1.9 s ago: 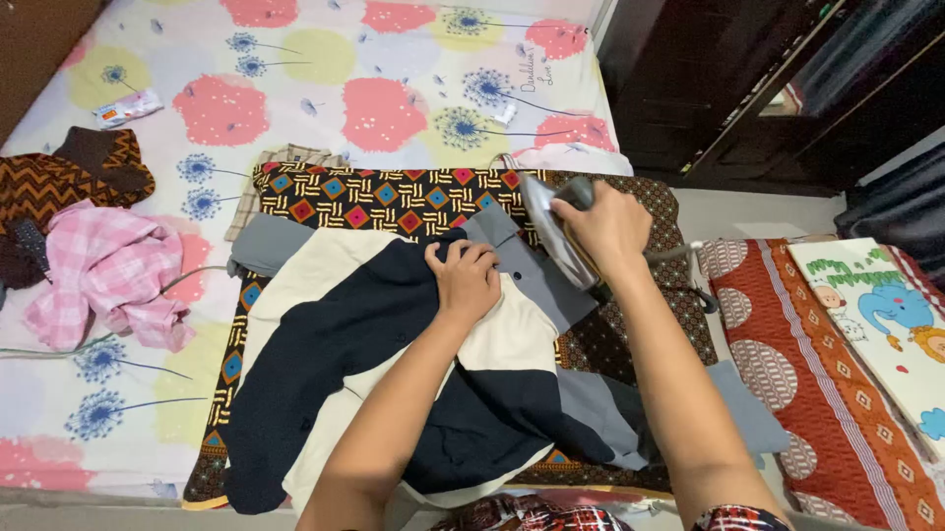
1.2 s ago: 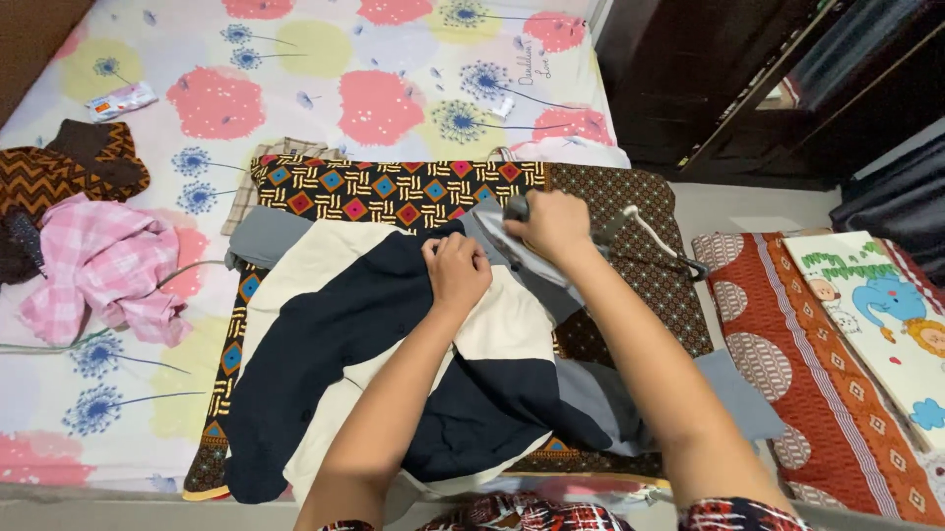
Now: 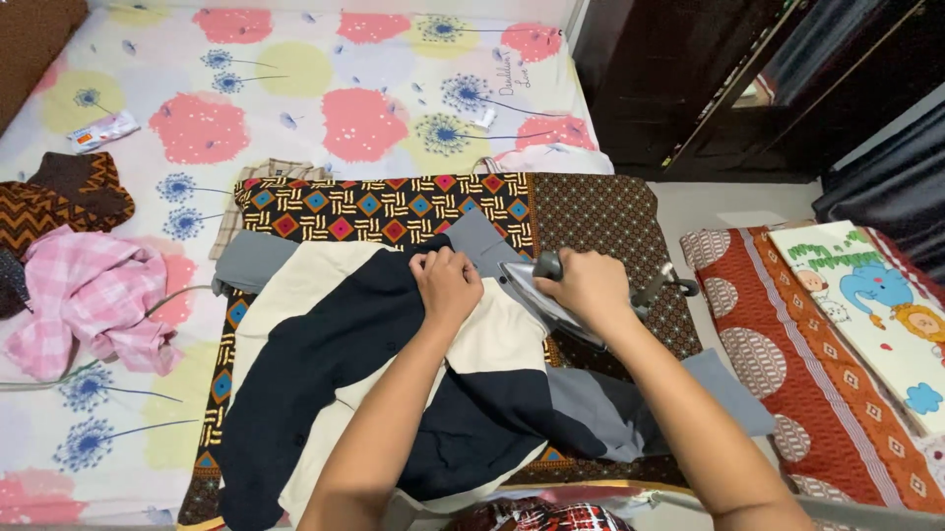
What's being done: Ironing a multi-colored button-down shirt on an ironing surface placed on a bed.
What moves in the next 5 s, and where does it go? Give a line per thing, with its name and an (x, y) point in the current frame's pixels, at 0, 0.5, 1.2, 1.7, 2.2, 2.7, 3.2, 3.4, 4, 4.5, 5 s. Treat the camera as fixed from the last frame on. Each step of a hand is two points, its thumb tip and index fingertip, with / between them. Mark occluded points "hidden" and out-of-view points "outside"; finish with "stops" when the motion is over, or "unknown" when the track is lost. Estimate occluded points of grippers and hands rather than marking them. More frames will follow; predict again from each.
dark grey clothes iron: (564, 299) (520, 254) (567, 304) (558, 301) (547, 278) (579, 313) (599, 222) (611, 221) stops
navy, cream and grey button-down shirt: (413, 366) (413, 366) (413, 366) (413, 366) (413, 366) (413, 366) (413, 366) (421, 361) (428, 364) (428, 376) (423, 383)
left hand: (468, 269)/(466, 270) (458, 254)/(453, 249) (466, 257)/(460, 252) (468, 256)/(461, 251) (468, 258)/(461, 252) (469, 257)/(461, 252) (471, 258)/(463, 250) (482, 259)/(463, 232) (444, 196)/(448, 194) (460, 210)/(453, 206) (459, 255)/(454, 257)
right hand: (533, 281)/(562, 268) (485, 233)/(513, 221) (538, 287)/(573, 278) (530, 280)/(561, 275) (517, 250)/(549, 242) (553, 292)/(592, 284) (562, 203)/(601, 181) (551, 233)/(570, 215) (564, 313)/(578, 305) (564, 329)/(588, 303) (580, 299)/(567, 293)

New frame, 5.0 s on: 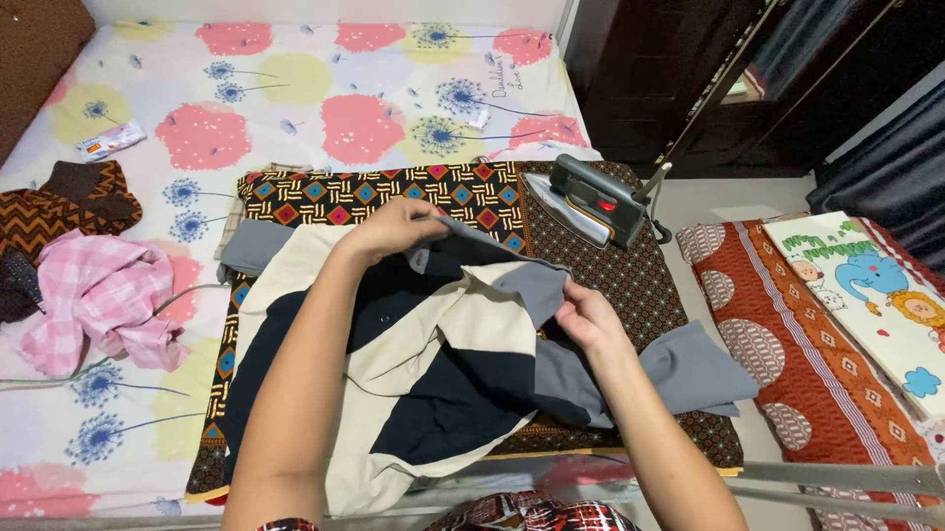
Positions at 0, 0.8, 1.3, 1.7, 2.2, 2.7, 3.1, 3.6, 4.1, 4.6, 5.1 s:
navy, cream and grey button-down shirt: (411, 351) (421, 344) (422, 339) (422, 341) (421, 339) (424, 337) (423, 337) (415, 341) stops
left hand: (445, 232)/(441, 236) (469, 192)/(468, 186) (473, 195)/(460, 185) (480, 216)/(479, 194) (493, 204)/(489, 194) (499, 196)/(488, 186) (509, 198)/(500, 187) (492, 231)/(479, 224) (484, 269)/(484, 252) (482, 261)/(481, 252) (483, 255)/(480, 249)
right hand: (568, 278)/(555, 273) (567, 272)/(572, 269) (560, 282)/(563, 279) (547, 288)/(566, 285) (565, 287)/(561, 282) (567, 291)/(568, 303) (566, 279)/(573, 281) (531, 275)/(544, 277) (499, 281)/(504, 269) (499, 264)/(511, 262) (488, 265)/(496, 265)

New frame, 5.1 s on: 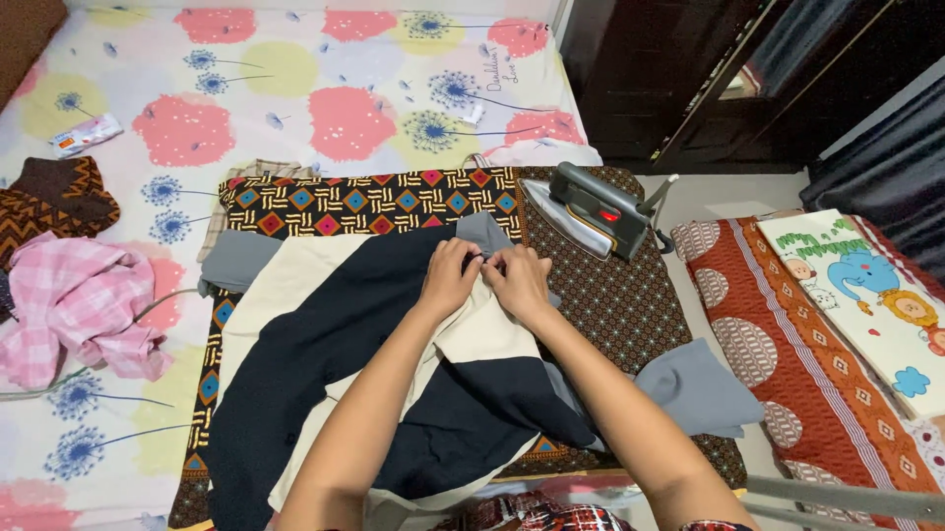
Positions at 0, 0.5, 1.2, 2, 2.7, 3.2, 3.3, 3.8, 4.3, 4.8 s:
left hand: (479, 259)/(476, 254) (479, 261)/(481, 254) (476, 262)/(481, 254) (473, 261)/(479, 258) (476, 262)/(475, 263) (468, 247)/(469, 245) (452, 220)/(456, 216) (442, 208)/(452, 190) (478, 277)/(492, 248) (474, 259)/(476, 218)
right hand: (484, 270)/(492, 270) (488, 263)/(497, 263) (484, 269)/(484, 253) (485, 274)/(475, 258) (495, 276)/(481, 261) (521, 254)/(520, 250) (557, 259)/(559, 260) (550, 281)/(561, 272) (499, 306)/(486, 295) (538, 188)/(579, 174)

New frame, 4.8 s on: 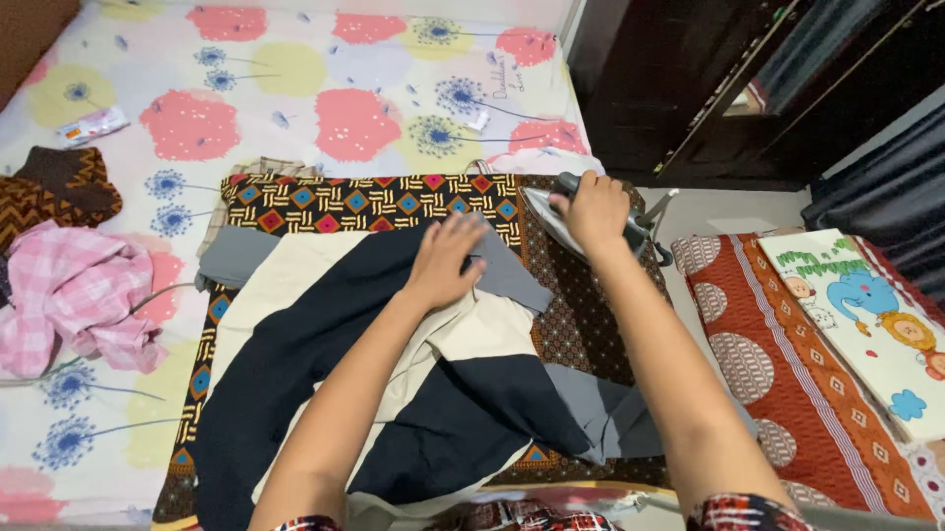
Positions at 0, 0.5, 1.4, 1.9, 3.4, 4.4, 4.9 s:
dark grey clothes iron: (588, 221) (541, 294) (549, 275) (604, 227) (612, 267) stops
navy, cream and grey button-down shirt: (402, 358) (402, 358) (402, 358) (402, 358) (272, 264) (401, 162) (428, 132)
left hand: (481, 265)/(485, 225) (462, 237)/(462, 219) (463, 242)/(452, 221) (464, 242)/(454, 227) (288, 17)/outside (89, 76)/(132, 93) outside/(166, 16)
right hand: (548, 198)/(590, 186) (523, 263)/(555, 259) (521, 245)/(556, 242) (571, 189)/(606, 181) (413, 233)/(431, 161) unknown

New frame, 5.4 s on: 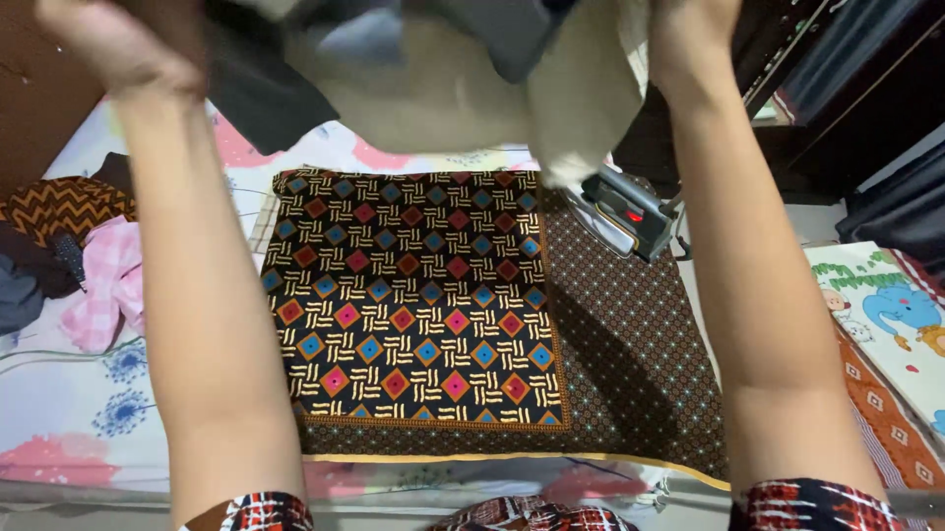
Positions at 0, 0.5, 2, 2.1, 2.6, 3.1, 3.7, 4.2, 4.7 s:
navy, cream and grey button-down shirt: (436, 74) (448, 252) (458, 251) (450, 246) (435, 232) (402, 225) (424, 221) (425, 231) (419, 230)
right hand: outside (587, 336)/(574, 321) (686, 280)/(692, 271) (635, 323)/(636, 311) (426, 304)/(409, 255) (350, 283)/(329, 244) (617, 328)/(612, 314) (671, 323)/(687, 330) (652, 308)/(671, 301)

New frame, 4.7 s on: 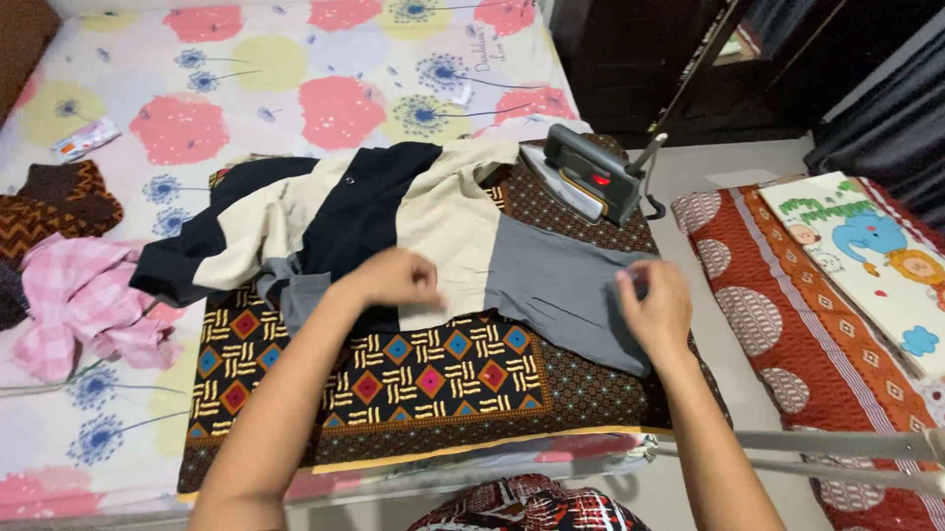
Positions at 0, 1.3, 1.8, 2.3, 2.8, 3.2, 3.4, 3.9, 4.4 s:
dark grey clothes iron: (585, 176) (585, 176) (585, 176) (585, 176) (585, 176) (581, 178) (602, 158) (583, 297) (584, 281)
navy, cream and grey button-down shirt: (366, 233) (369, 243) (366, 246) (361, 251) stops
left hand: (443, 295)/(426, 286) (502, 235)/(503, 225) (493, 232)/(498, 223) (569, 316)/(582, 270) (568, 327)/(569, 287) (548, 383)/(554, 352) (538, 370)/(536, 360) (543, 371)/(532, 364) (528, 330)/(516, 333)
right hand: (616, 285)/(634, 276) (661, 249)/(676, 257) (651, 249)/(668, 240) (642, 345)/(686, 318) (628, 266)/(652, 232) (547, 156)/(573, 125) (594, 118)/(623, 124) (550, 284)/(582, 268) (547, 267)/(586, 255)

